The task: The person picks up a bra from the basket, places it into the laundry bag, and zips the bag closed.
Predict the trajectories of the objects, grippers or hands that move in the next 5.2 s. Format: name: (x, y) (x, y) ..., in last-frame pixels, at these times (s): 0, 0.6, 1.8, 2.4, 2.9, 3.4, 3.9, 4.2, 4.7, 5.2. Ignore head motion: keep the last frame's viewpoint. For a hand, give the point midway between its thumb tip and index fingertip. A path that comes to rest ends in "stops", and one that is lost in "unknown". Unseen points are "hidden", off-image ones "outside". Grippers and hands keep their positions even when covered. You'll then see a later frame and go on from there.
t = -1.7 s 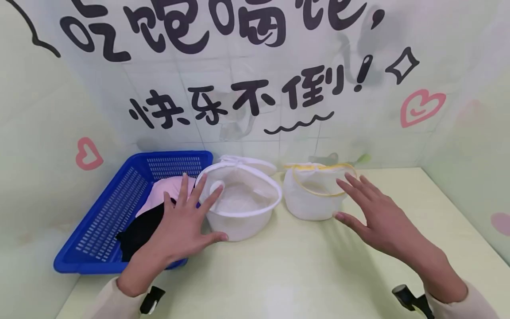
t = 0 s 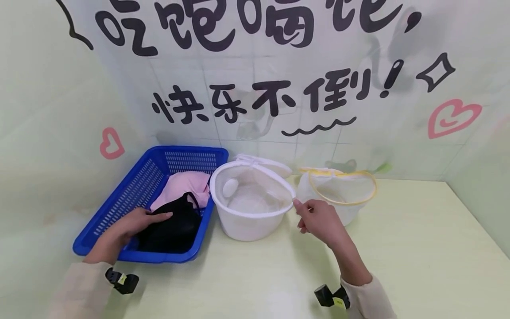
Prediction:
black bra: (171, 227) (172, 227) (170, 225) (163, 206) (164, 187) (201, 176) (228, 178) (244, 182) (255, 196) (261, 205)
white round mesh laundry bag: (252, 201) (252, 202) (252, 204) (253, 210) (253, 211) (255, 213) (255, 217) (255, 221) (255, 227) (254, 230)
left hand: (156, 215) (156, 218) (158, 209) (147, 194) (140, 178) (178, 164) (208, 167) (225, 176) (242, 190) (248, 197)

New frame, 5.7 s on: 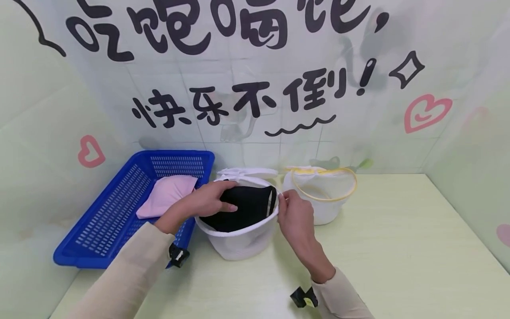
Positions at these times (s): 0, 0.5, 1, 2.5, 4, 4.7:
black bra: (242, 208) (241, 213) (242, 216) (235, 223) stops
left hand: (232, 197) (236, 204) (237, 201) (215, 174) (219, 179) (217, 175)
right hand: (274, 196) (275, 194) (275, 194) (278, 198) (282, 201) (283, 201)

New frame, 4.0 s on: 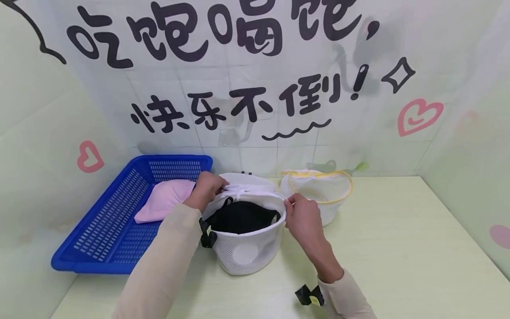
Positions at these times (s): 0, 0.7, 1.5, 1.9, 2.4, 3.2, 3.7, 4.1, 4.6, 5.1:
left hand: (217, 182) (215, 178) (211, 175) (212, 170) (212, 170) (212, 183) (213, 188) (210, 191) (227, 190) (233, 198)

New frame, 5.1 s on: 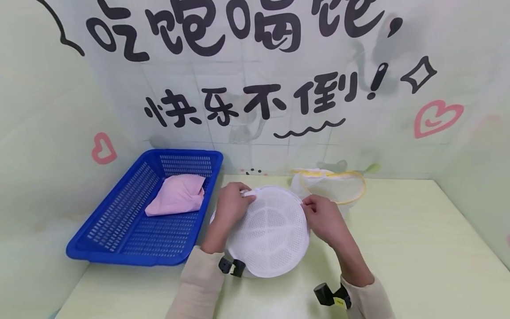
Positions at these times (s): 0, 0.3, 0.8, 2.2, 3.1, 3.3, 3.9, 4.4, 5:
white round mesh laundry bag: (265, 232) (266, 234) (269, 237) (266, 242) stops
left hand: (246, 193) (251, 196) (253, 198) (256, 196) (254, 197) stops
right hand: (294, 207) (295, 207) (299, 196) (263, 196) (266, 202) (268, 204) (273, 204) (276, 204) (279, 203)

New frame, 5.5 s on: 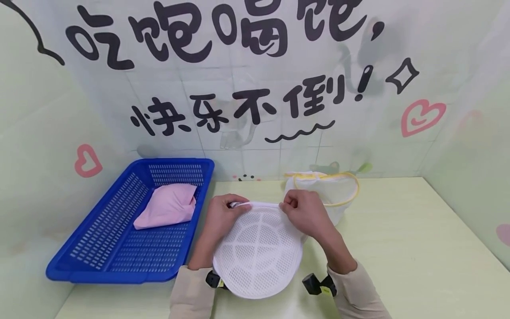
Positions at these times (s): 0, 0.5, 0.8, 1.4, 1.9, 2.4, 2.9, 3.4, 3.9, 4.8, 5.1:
right hand: (276, 208) (277, 208) (278, 208) (279, 209) (281, 207) (283, 207) (283, 207) (284, 208) stops

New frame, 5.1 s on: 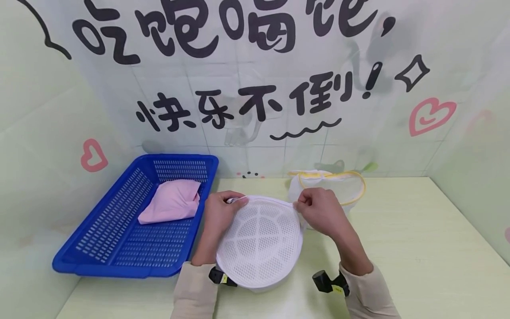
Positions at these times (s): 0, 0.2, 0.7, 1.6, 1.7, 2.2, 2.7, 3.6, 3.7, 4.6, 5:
white round mesh laundry bag: (260, 243) (258, 242) (259, 242) (262, 244) (263, 245) (266, 248) (268, 250) (266, 251) (266, 252) (263, 250) (262, 248)
left hand: (239, 198) (238, 198) (237, 198) (243, 203) (243, 205) (245, 211) (252, 207) (249, 207) (249, 206) (245, 205) (243, 204)

